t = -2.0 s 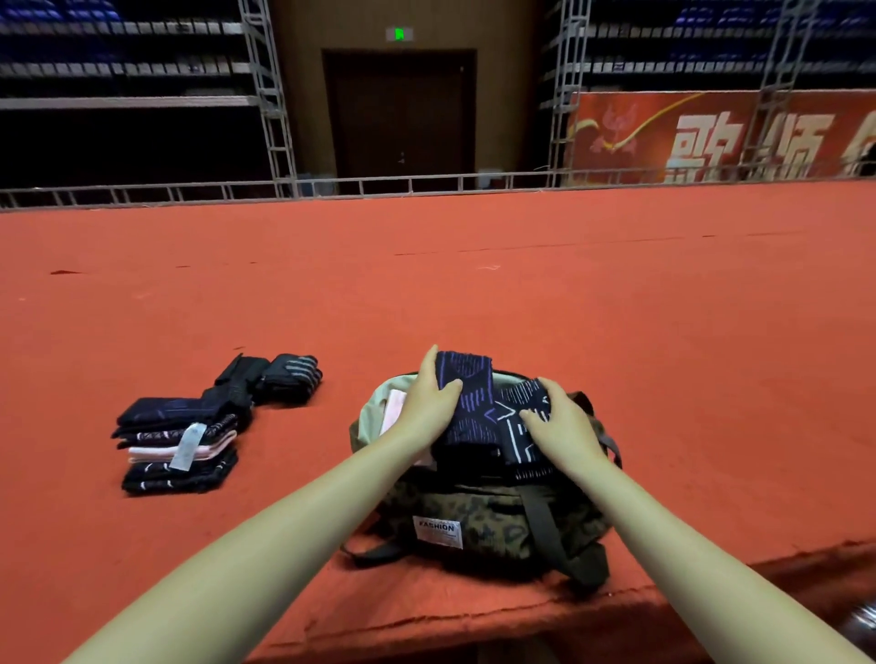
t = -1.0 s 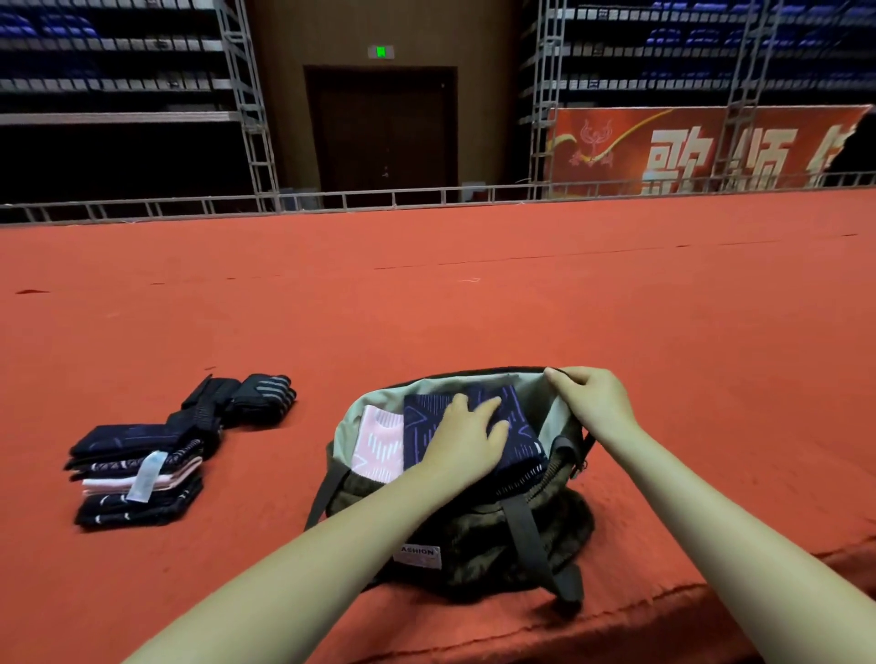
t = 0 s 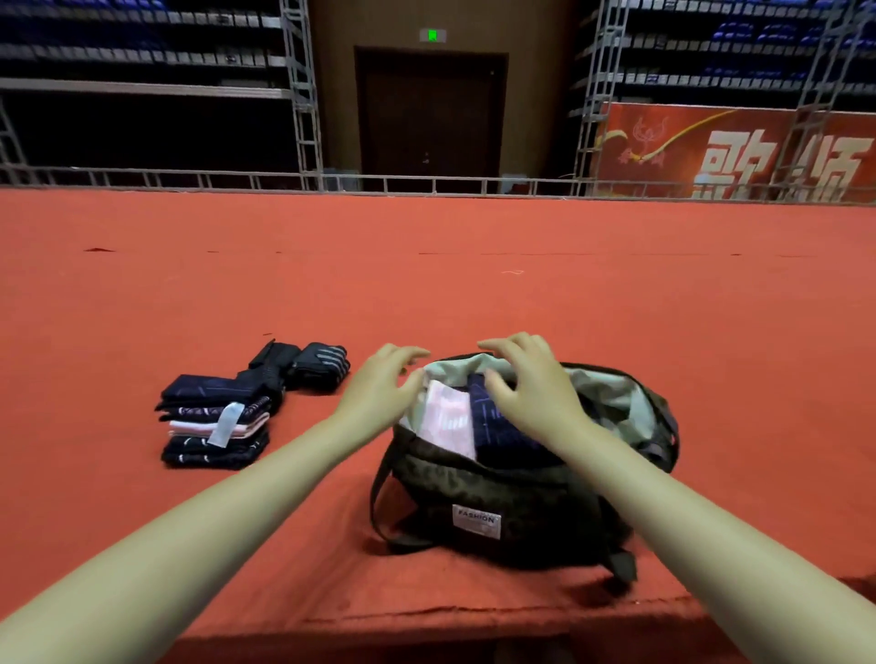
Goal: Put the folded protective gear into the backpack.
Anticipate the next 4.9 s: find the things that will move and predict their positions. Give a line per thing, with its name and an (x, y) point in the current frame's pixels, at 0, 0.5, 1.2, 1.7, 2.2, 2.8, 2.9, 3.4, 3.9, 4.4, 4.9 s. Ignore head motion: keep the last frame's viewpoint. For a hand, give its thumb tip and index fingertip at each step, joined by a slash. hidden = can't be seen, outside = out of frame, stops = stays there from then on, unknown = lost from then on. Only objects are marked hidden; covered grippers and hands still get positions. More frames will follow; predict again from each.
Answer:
camouflage bag: (527, 468) (527, 468) (527, 468) (527, 468) (527, 468) (527, 468) (527, 468) (513, 471) (519, 471) (518, 463) (508, 459)
navy folded sleeve with purple pattern: (213, 390) (213, 390) (177, 412) (264, 398) (378, 378) (461, 412) (451, 413) (436, 419) stops
dark folded sleeve with pink pattern and tag: (213, 411) (213, 411) (228, 422) (243, 383) (458, 360) (514, 400) (503, 391) (489, 403) (515, 403) (513, 399) (512, 416)
left hand: (419, 368)/(428, 353) (205, 372)/(215, 361) (186, 410)/(198, 388) unknown
right hand: (491, 372)/(482, 349) (311, 398)/(300, 390) (232, 384)/(236, 384) (253, 387)/(261, 373) (473, 361)/(483, 323) (521, 411)/(518, 371) (510, 403)/(508, 372) (467, 389)/(467, 360) (434, 417)/(430, 388) (436, 411)/(429, 391) (344, 351)/(332, 334)

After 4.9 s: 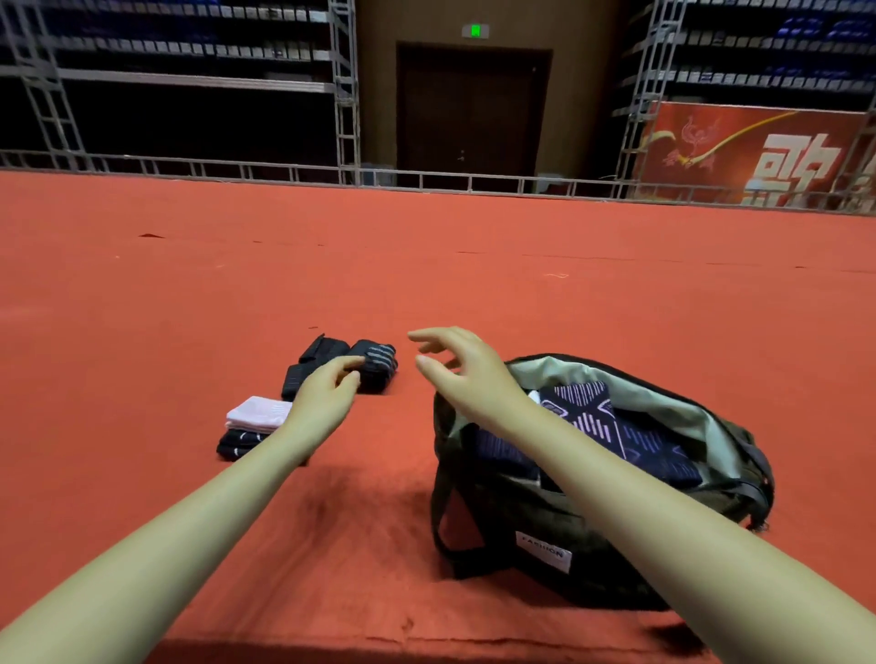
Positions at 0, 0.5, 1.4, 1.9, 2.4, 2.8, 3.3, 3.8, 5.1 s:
pink folded sleeve: (260, 413) (294, 419) (210, 437) (200, 434) (293, 387) (503, 389) (572, 416) (565, 410) (587, 418)
black folded sleeve with white pattern: (246, 438) (246, 438) (271, 436) (257, 452) (378, 347) (624, 376) (660, 429) (693, 436) (664, 444)
left hand: (351, 372)/(363, 356) (282, 399)/(299, 391) (197, 421)/(214, 378) (183, 415)/(187, 375) (269, 372)/(264, 328) (493, 370)/(485, 321) (563, 401)/(568, 367) (680, 459)/(672, 421) (302, 372)/(313, 358)
right hand: (419, 356)/(405, 337) (326, 436)/(326, 428) (266, 434)/(279, 407) (248, 442)/(263, 414) (389, 336)/(401, 298) (629, 364)/(643, 324) (668, 421)/(683, 376) (724, 422)/(718, 397) (372, 372)/(359, 364)

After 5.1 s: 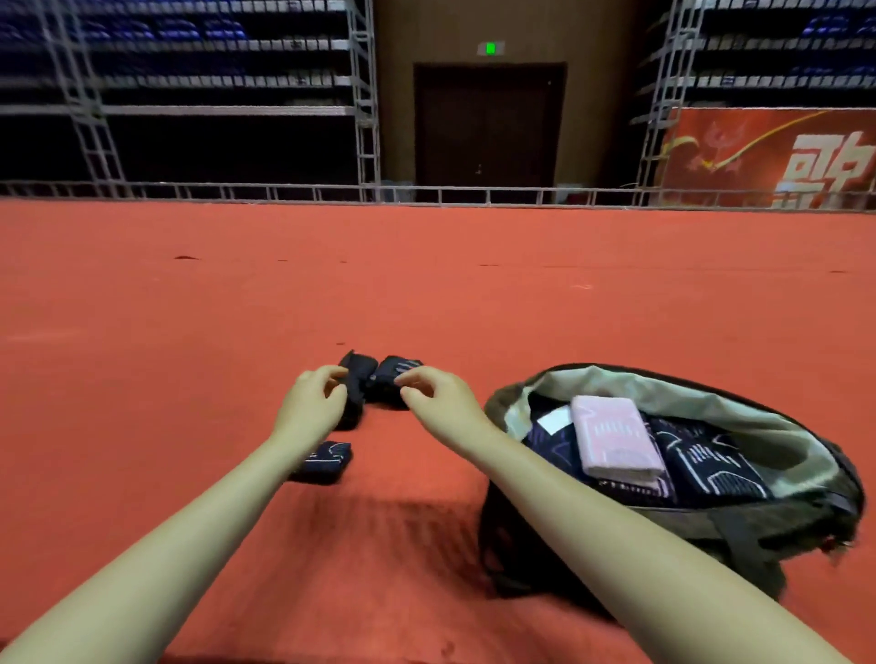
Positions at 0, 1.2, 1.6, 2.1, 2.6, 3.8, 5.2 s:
camouflage bag: (671, 493) (671, 493) (655, 504) (650, 504) (638, 505) (597, 496) (597, 496)
black folded sleeve with white pattern: (320, 461) (539, 375) (550, 418) (550, 427) (555, 469) stops
black wrist wrap with dashed lines: (349, 394) (349, 394) (349, 394) (349, 394) (349, 394) (347, 395) (548, 436)
black wrist wrap with grey stripes: (396, 372) (396, 372) (396, 372) (396, 372) (396, 372) (399, 368) (606, 428)
left hand: (337, 389)/(348, 375) (480, 375)/(476, 360) (491, 379)/(505, 365) (492, 364)/(503, 349) (483, 374)/(496, 364) (340, 398)/(331, 377) (493, 401)/(485, 377)
right hand: (408, 390)/(394, 381) (553, 367)/(567, 325) (555, 431)/(573, 381) (529, 436)/(529, 394) (554, 418)/(544, 395) (390, 369)/(411, 364) (606, 399)/(594, 405)

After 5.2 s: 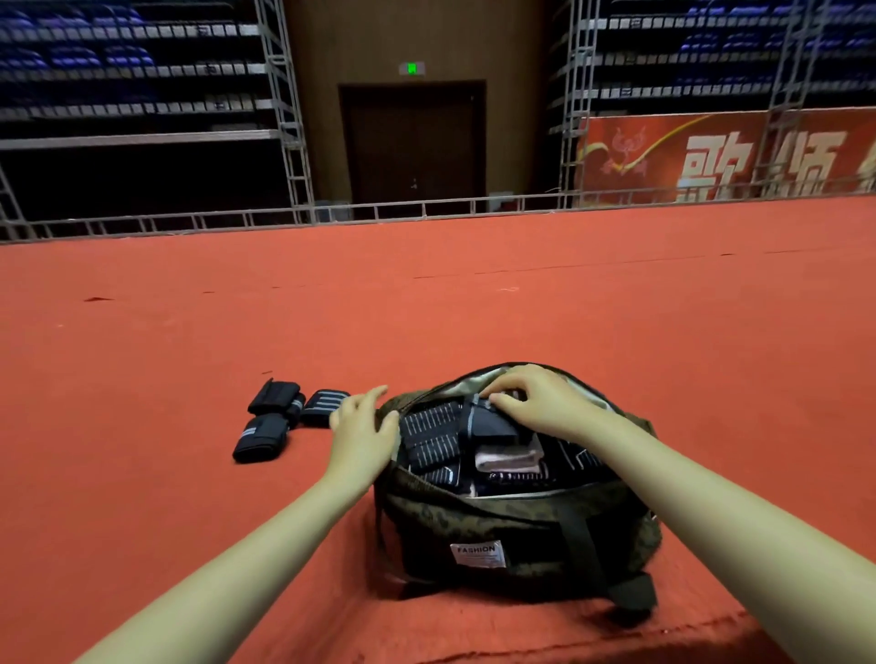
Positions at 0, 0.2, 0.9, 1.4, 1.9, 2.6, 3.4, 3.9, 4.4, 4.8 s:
black wrist wrap with double stripe: (261, 438) (261, 438) (261, 438) (261, 438) (260, 438) (284, 385) (465, 412) (428, 424) (434, 448) (418, 447)
black wrist wrap with grey stripes: (324, 407) (324, 407) (324, 407) (324, 407) (317, 416) (328, 316) (565, 421) (576, 436) stops
left hand: (391, 410)/(385, 388) (385, 413)/(396, 421) (378, 368)/(387, 372) (231, 416)/(227, 415) (259, 434)/(238, 417) (279, 382)/(256, 355) (464, 412)/(435, 374) (428, 421)/(406, 391) (441, 435)/(439, 425) outside
right hand: (487, 395)/(480, 402) (456, 412)/(452, 383) (460, 401)/(447, 382) (300, 334)/(304, 335) (312, 415)/(332, 406) (335, 301)/(338, 280) (580, 411)/(564, 389) (592, 394)/(596, 383) (583, 375)/(579, 376) (523, 424)/(526, 401)

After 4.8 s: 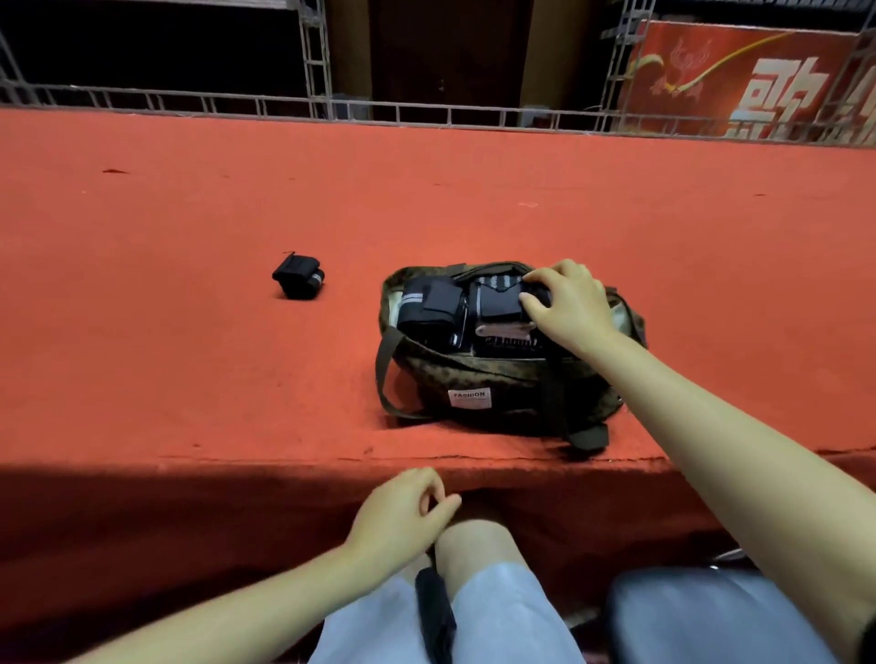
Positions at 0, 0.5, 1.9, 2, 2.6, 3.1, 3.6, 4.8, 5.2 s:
black wrist wrap with dashed lines: (435, 609) (431, 566) (451, 288) (451, 290) (441, 277) stops
black wrist wrap with dashed lines: (296, 268) (296, 268) (296, 268) (296, 268) (296, 268) (296, 266) (235, 248) (529, 250) (521, 255)
black wrist wrap with double stripe: (304, 285) (304, 285) (304, 285) (304, 285) (304, 285) (301, 289) (295, 258) (562, 269) (579, 273)
left hand: (455, 493)/(438, 499) (428, 562)/(445, 515) (456, 273)/(442, 261) (446, 268)/(437, 260) (229, 327)/(234, 324) (293, 264)/(281, 257) (224, 250)/(223, 231) (539, 257)/(546, 231) (566, 284)/(575, 258)
right hand: (524, 290)/(529, 274) (527, 294)/(529, 280) (496, 242)/(494, 238) (496, 245)/(496, 242) (295, 252)/(294, 257) (311, 268)/(318, 271) (303, 253)/(314, 247) (564, 259)/(572, 243) (596, 273)/(591, 277)

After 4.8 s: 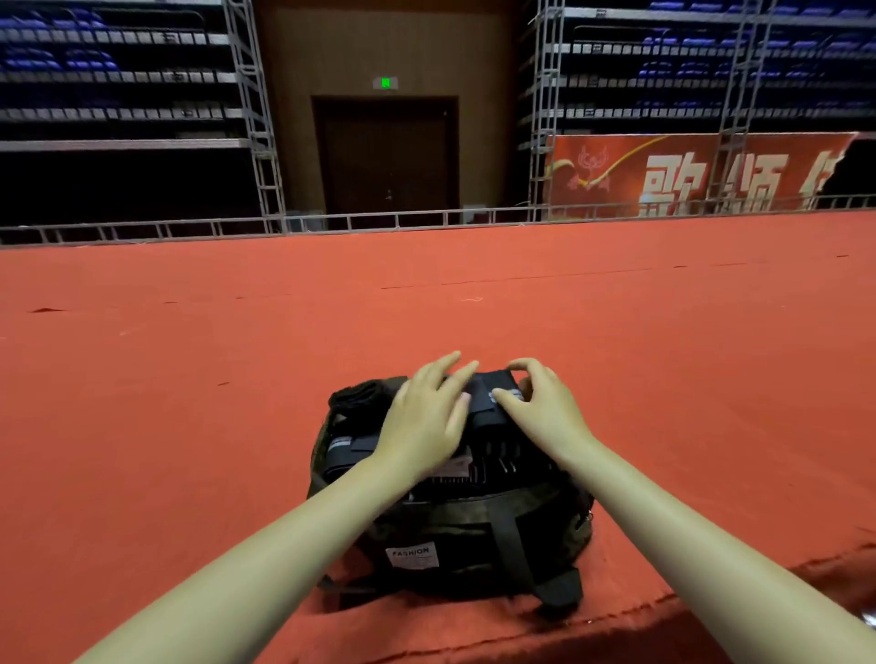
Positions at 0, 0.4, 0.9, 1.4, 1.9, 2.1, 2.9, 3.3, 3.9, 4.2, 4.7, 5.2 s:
camouflage bag: (452, 493) (450, 493) (453, 484) (448, 491) (458, 489) (455, 478) (446, 488) (448, 485) (454, 489) (456, 485) (467, 487) (465, 477)
black wrist wrap with dashed lines: (456, 383) (449, 389) (440, 397) (432, 404) (449, 406) (449, 406) (449, 406) (449, 406) (449, 406) (449, 406) (449, 406) hidden
black wrist wrap with double stripe: (494, 398) (511, 404) (518, 405) (511, 404) (504, 403) (504, 403) (504, 403) (504, 403) (504, 403) (504, 403) (504, 403) hidden
left hand: (466, 392)/(471, 360) (499, 417)/(505, 385) (502, 401)/(510, 373) (389, 450)/(398, 443) (305, 444)/(316, 466) (296, 385)/(287, 419) (566, 446)/(585, 426) (606, 489)/(625, 471) (632, 467)/(645, 459) (631, 417)/(643, 420) (607, 354)/(621, 355) (541, 349)/(549, 361)
right hand: (495, 386)/(502, 367) (533, 393)/(529, 396) (531, 370)/(530, 377) (435, 402)/(434, 378) (361, 449)/(344, 433) (374, 413)/(357, 428) (606, 471)/(589, 477) (654, 506)/(641, 502) (646, 479)/(643, 470) (659, 437)/(653, 422) (630, 388)/(619, 380) (662, 376)/(653, 368)

